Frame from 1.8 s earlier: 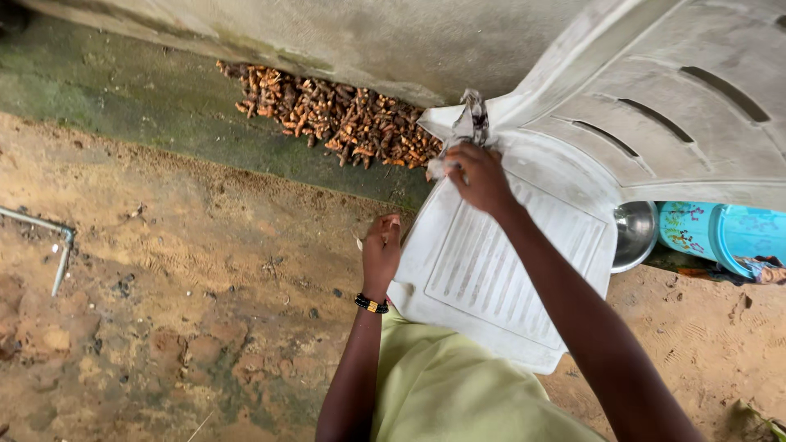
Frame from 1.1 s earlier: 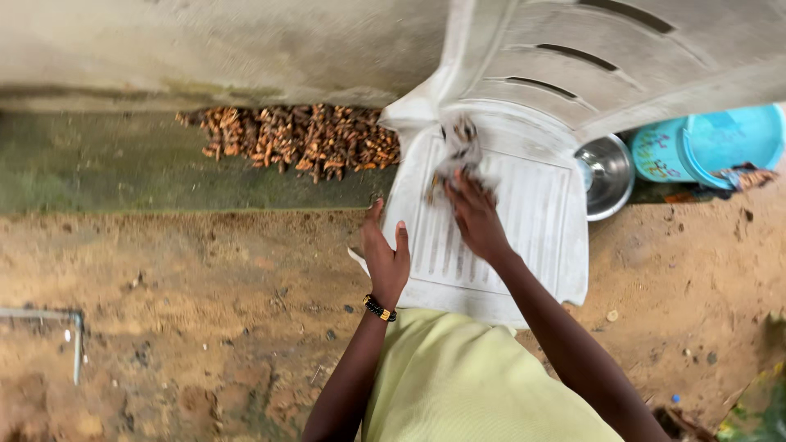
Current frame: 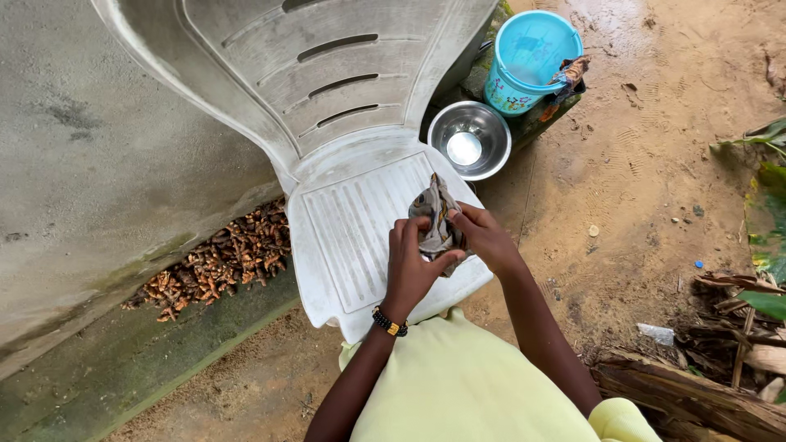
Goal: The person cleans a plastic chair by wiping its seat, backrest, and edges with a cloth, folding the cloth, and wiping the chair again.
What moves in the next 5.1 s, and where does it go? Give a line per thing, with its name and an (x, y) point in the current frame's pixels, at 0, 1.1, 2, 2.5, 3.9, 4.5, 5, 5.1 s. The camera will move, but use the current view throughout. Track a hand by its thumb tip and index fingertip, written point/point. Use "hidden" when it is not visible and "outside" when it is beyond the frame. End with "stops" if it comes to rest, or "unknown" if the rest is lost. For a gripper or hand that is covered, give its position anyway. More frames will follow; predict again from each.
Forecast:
patterned cloth: (436, 221) (410, 228) (438, 242) (428, 197) (437, 229) (426, 225) (403, 229) (405, 228)
left hand: (452, 251)/(426, 225) (352, 282)/(358, 274) (405, 214)/(410, 202) (376, 248)/(378, 232) (384, 202)/(383, 178) (410, 190)/(413, 169) (380, 194)/(380, 177) (385, 192)/(384, 174)
right hand: (453, 212)/(441, 212) (477, 242)/(461, 231) (507, 221)/(507, 216) (507, 232)/(502, 222) (495, 225)/(500, 227) (457, 263)/(444, 242) (420, 268)/(410, 240) (410, 272)/(404, 244)

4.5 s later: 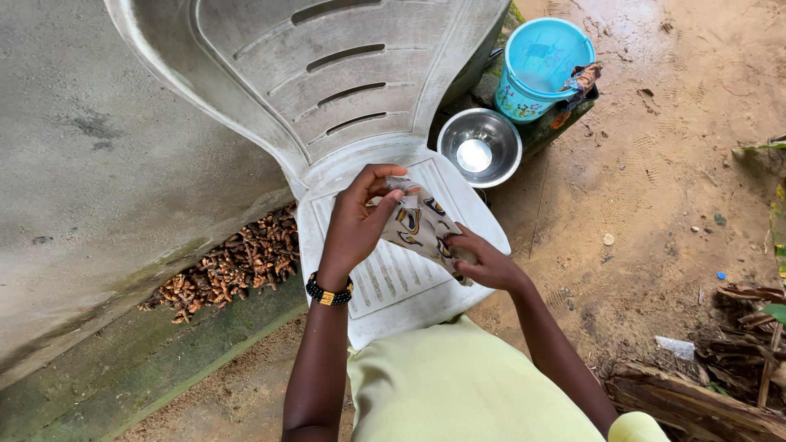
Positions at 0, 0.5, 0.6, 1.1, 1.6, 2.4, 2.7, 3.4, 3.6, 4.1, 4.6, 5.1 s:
patterned cloth: (421, 227) (397, 232) (399, 230) (391, 211) (402, 168) (415, 233) (416, 232) (418, 253) (418, 257) (427, 260) (439, 260) (438, 239)
left hand: (401, 193)/(404, 172) (371, 197)/(371, 179) (376, 195)/(374, 177) (344, 209)/(339, 178) (340, 219)/(342, 209) (373, 173)/(372, 170) (367, 170)/(365, 167) (374, 289)/(374, 279) (401, 251)/(404, 238) (421, 243)/(417, 220) (445, 244)/(454, 219) (425, 222)/(428, 191)
right hand: (456, 264)/(443, 243) (417, 269)/(407, 241) (406, 274)/(401, 246) (439, 213)/(443, 208) (458, 181)/(456, 175) (480, 212)/(486, 212) (496, 211)/(494, 206) (512, 248)/(495, 243) (453, 252)/(439, 231) (464, 251)/(470, 224) (508, 253)/(512, 230) (454, 238)/(452, 223)

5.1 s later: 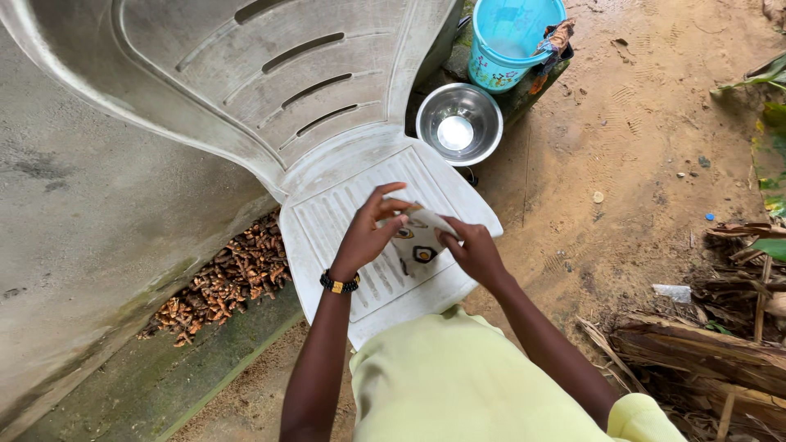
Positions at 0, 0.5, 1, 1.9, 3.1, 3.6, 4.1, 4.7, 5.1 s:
patterned cloth: (420, 236) (419, 213) (418, 222) (406, 213) (449, 170) (414, 163) (372, 165) (335, 222) (308, 225)
left hand: (405, 221)/(403, 189) (398, 220)/(402, 214) (412, 222)/(414, 212) (411, 222)/(410, 208) (374, 235)/(370, 223) (364, 230)/(358, 217) (326, 242)/(335, 243) (317, 247)/(285, 244) (308, 245)/(280, 244)
right hand: (436, 232)/(433, 217) (435, 219)/(430, 218) (443, 217)/(432, 213) (442, 225)/(446, 211) (429, 208)/(425, 183) (403, 199)/(397, 179) (383, 199)/(377, 172) (337, 233)/(328, 222) (303, 231)/(299, 226)

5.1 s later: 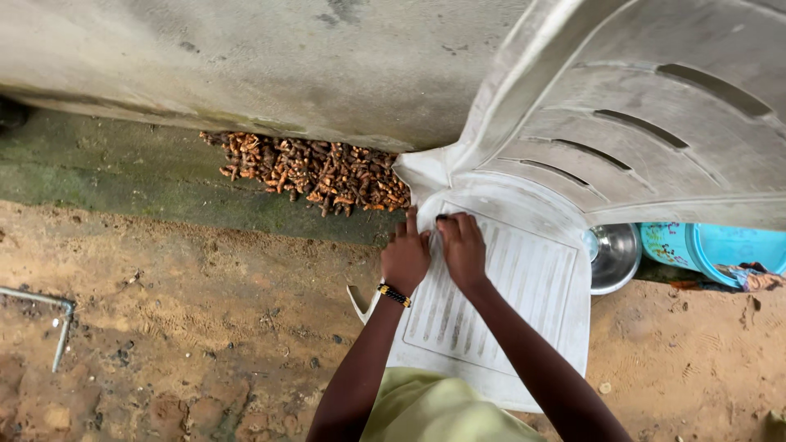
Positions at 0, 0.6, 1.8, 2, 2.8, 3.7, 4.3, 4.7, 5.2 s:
patterned cloth: (450, 222) (452, 197) (405, 305) (412, 281) (412, 336) (506, 349) (499, 360) (499, 372) (527, 384)
left hand: (428, 231)/(409, 205) (423, 231)/(406, 202) (387, 286)/(365, 263) (386, 288)/(364, 266) (399, 301)/(407, 285) (465, 323)/(470, 313) (512, 336)/(518, 328) (522, 352)/(524, 342) (526, 368)/(533, 358)
right hand: (441, 221)/(442, 215) (440, 208)/(440, 203) (401, 310)/(400, 303) (406, 290)/(406, 286) (423, 350)/(413, 339) (499, 356)/(494, 348) (502, 371)/(500, 365) (506, 375)/(502, 374) (523, 386)/(524, 382)

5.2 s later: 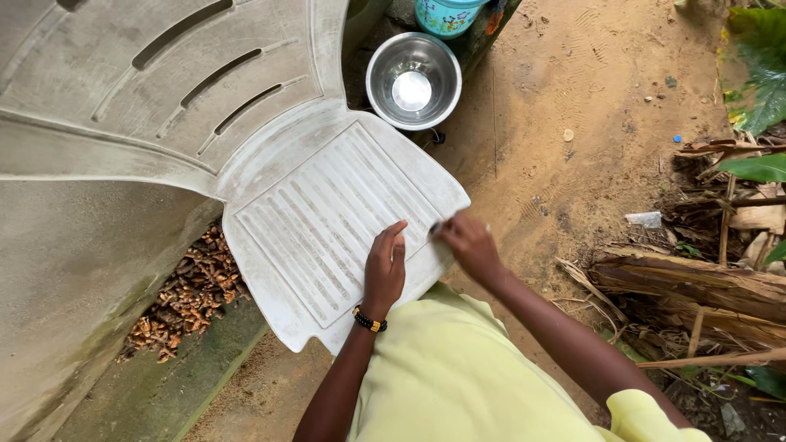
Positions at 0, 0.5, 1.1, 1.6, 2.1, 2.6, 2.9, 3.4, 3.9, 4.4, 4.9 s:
patterned cloth: (442, 231) (425, 196) (409, 175) (391, 159) (342, 142) (341, 134) (277, 180) (262, 198) (279, 183) (318, 155) (306, 192)
left hand: (400, 237)/(405, 221) (387, 221)/(392, 195) (385, 211)/(383, 192) (373, 202)/(365, 183) (328, 212)/(319, 194) (293, 237)/(286, 222) (299, 229)/(301, 221) (296, 239)/(283, 228) (285, 251)/(286, 257) (282, 253)/(285, 252) (280, 261)/(277, 245)
right hand: (442, 235)/(439, 232) (421, 201)/(420, 197) (409, 183)/(404, 174) (387, 163)/(384, 158) (337, 141)/(338, 139) (335, 138)/(332, 134) (277, 181)/(281, 178) (269, 198)/(264, 195) (287, 189)/(275, 193) (313, 153)/(300, 156) (317, 206)/(302, 198)

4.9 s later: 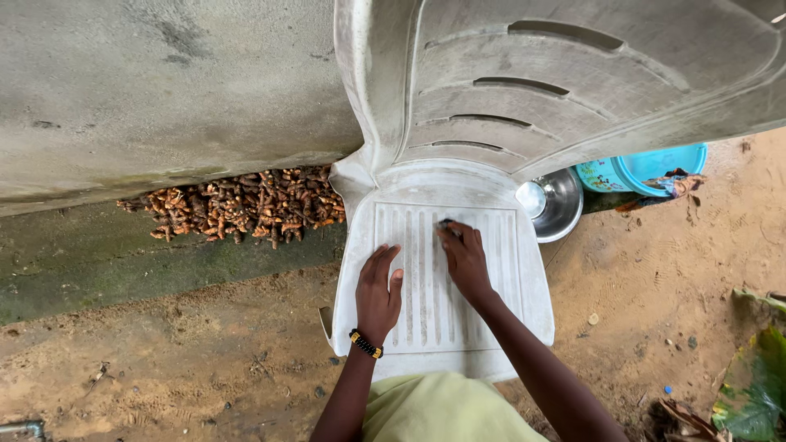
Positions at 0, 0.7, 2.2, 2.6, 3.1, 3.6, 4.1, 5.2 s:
patterned cloth: (447, 227) (427, 215) (494, 241) (520, 231) (506, 272) (496, 286) (491, 261) (494, 218)
left hand: (399, 268)/(396, 247) (400, 295)/(411, 270) (456, 284)/(452, 261) (458, 285)/(454, 261) (483, 265)/(472, 244) (489, 274)/(488, 269) (456, 261)/(452, 252) (453, 275)/(453, 264)
right hand: (443, 243)/(440, 229) (427, 233)/(419, 220) (485, 254)/(483, 243) (502, 252)/(522, 245) (533, 280)/(530, 275) (490, 315)/(517, 272) (475, 272)/(497, 243) (467, 226)/(505, 205)

